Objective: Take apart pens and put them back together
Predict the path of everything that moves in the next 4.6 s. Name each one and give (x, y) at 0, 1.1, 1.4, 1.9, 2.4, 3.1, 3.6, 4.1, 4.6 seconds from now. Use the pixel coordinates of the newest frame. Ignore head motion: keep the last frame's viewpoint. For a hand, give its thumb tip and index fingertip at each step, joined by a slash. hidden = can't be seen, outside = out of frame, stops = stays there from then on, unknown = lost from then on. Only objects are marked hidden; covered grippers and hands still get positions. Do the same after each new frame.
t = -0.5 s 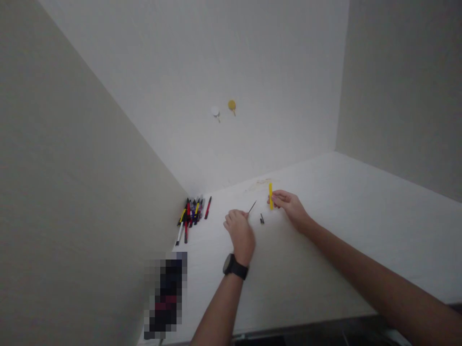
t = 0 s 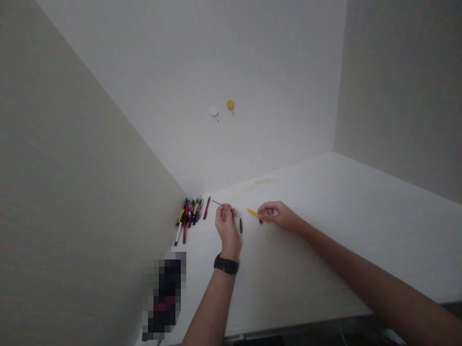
yellow pen barrel: (256, 214) (256, 216) (261, 213) (268, 200) (267, 203) (264, 210) (261, 213) stops
thin ink refill: (220, 204) (240, 207) (246, 200) (258, 187) (256, 190) (246, 205) (243, 211) stops
left hand: (228, 205)/(230, 209) (238, 207)/(244, 208) (231, 206)/(233, 201) (233, 222)/(232, 223) (228, 214)/(228, 215) (221, 212)/(224, 209) (223, 212)/(222, 212) (227, 212)/(229, 216) (232, 212)/(233, 215)
right hand: (258, 216)/(258, 217) (256, 218)/(256, 219) (259, 214)/(258, 215) (266, 202)/(265, 204) (266, 204)/(265, 205) (262, 211)/(261, 211) (259, 213)/(259, 214) stops

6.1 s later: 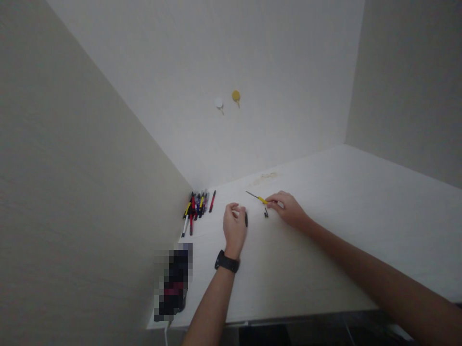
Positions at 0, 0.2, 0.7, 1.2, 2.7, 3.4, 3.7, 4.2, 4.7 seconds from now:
yellow pen barrel: (268, 204) (271, 200) (271, 199) (267, 208) (265, 211) (265, 214) (267, 218) (270, 222) (270, 222)
thin ink refill: (252, 194) (257, 188) (256, 189) (249, 207) (251, 209) hidden hidden hidden hidden
black pen grip tip: (246, 219) (246, 219) (241, 210) (234, 208) (242, 208) (246, 209) (247, 210) (250, 212) (251, 213)
left hand: (245, 209)/(239, 205) (250, 216)/(248, 213) (241, 207)/(239, 207) (232, 205)/(231, 210) (241, 206)/(238, 207) (247, 209)/(245, 208) (247, 208)/(247, 208) (251, 210)/(250, 211) (252, 210)/(250, 211)
right hand: (267, 203)/(264, 205) (270, 199)/(267, 203) (269, 201)/(267, 201) (264, 208)/(264, 209) (263, 211)/(264, 213) (260, 216)/(265, 216) (262, 214)/(261, 219) (261, 220)/(264, 223) (260, 221)/(264, 224)

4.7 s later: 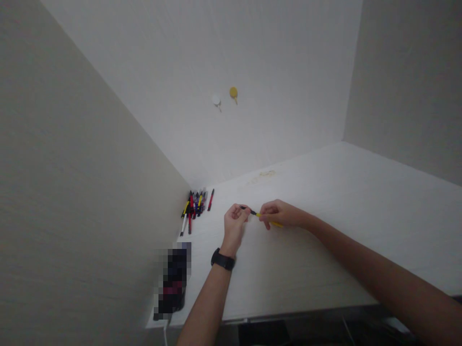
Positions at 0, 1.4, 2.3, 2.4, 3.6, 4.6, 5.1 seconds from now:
yellow pen barrel: (269, 219) (266, 215) (264, 214) (264, 215) (264, 224) (246, 209) (242, 206)
black pen grip tip: (249, 210) (248, 209) (246, 209) (246, 209) (246, 209) (227, 205) (224, 205)
left hand: (250, 208)/(248, 209) (249, 209)/(247, 209) (248, 208)/(245, 211) (248, 208)/(245, 210) (247, 207)/(245, 213) (229, 205)/(229, 207) (225, 204)/(223, 205)
right hand: (258, 219)/(262, 222) (258, 214)/(262, 218) (257, 216)/(264, 217) (259, 213)/(263, 220) (256, 225)/(262, 224) (264, 205)/(262, 209) (271, 202)/(266, 205)

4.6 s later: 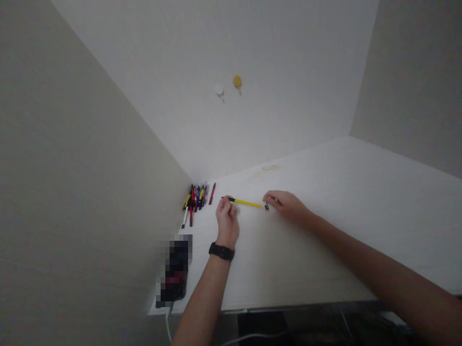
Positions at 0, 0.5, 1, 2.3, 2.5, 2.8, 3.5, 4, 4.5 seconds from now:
yellow pen barrel: (247, 203) (243, 200) (244, 200) (246, 200) (248, 201) (247, 202) (250, 205) (262, 204) (363, 166)
black pen clicker cap: (266, 207) (268, 198) (266, 199) (259, 201) hidden hidden hidden hidden hidden
left hand: (230, 198)/(230, 200) (226, 197)/(224, 199) (226, 196)/(226, 199) (228, 196)/(228, 199) (231, 196)/(231, 200) (231, 198)/(230, 199) (235, 198)/(234, 200) (236, 196)/(248, 198) (243, 197)/(258, 209)
right hand: (266, 200)/(263, 203) (273, 197)/(267, 200) (269, 199)/(267, 198) (263, 202)/(265, 200) (263, 206)/(266, 202) (262, 208)/(263, 203) (262, 207)/(257, 206) (260, 207)/(262, 209) (369, 168)/(367, 171)

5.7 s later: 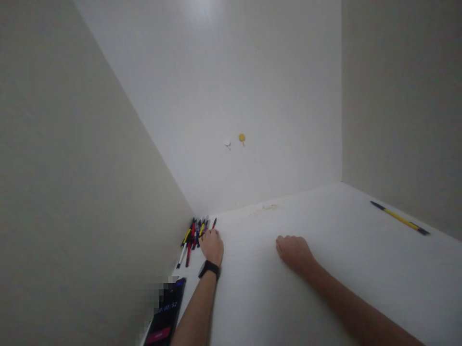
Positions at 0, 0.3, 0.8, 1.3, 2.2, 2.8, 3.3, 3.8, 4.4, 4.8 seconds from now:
red pen: (214, 226) (216, 229) (254, 235) (269, 252) (265, 263) (263, 261) (262, 259) (264, 255) stops
left hand: (216, 234)/(217, 233) (216, 237)/(219, 234) (241, 239)/(243, 239) (250, 238)/(252, 236) (248, 244)/(248, 246) (244, 240)/(247, 246) (244, 240)/(246, 244) (247, 240)/(249, 240) stops
right hand: (280, 242)/(283, 248) (279, 241)/(281, 247) (264, 239)/(261, 241) (261, 242)/(264, 253) (260, 259)/(258, 268) (260, 258)/(257, 266) (261, 257)/(257, 265) (259, 263)/(264, 260) (260, 258)/(259, 264) (260, 255)/(258, 259)

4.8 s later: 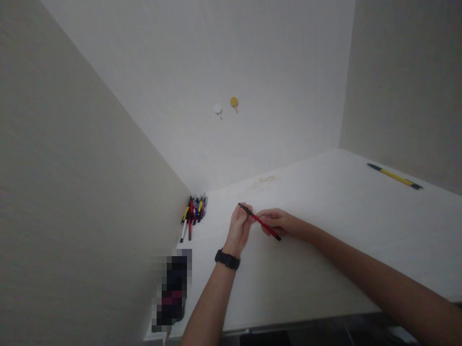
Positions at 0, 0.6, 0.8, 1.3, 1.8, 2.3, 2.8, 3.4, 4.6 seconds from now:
red pen: (261, 222) (265, 225) (269, 226) (271, 227) (269, 223) (270, 224) (270, 224) (274, 228) (273, 219)
black pen grip tip: hidden (243, 209) (242, 208) (231, 206) (243, 219) (242, 219) hidden hidden hidden
small metal spring: hidden hidden hidden hidden hidden hidden (251, 204) (250, 211) (251, 219)
left hand: (247, 210)/(248, 209) (244, 209)/(244, 210) (242, 208)/(243, 208) (232, 205)/(234, 204) (244, 217)/(244, 215) (246, 217)/(245, 214) (241, 208)/(241, 208) (246, 207)/(249, 210) (242, 208)/(246, 206)
right hand: (260, 222)/(258, 226) (259, 230)/(262, 225) (259, 218)/(255, 223) (259, 218)/(258, 224) (259, 213)/(258, 219) (259, 214)/(258, 221) (259, 214)/(259, 221) (260, 220)/(262, 226) (263, 208)/(262, 214)

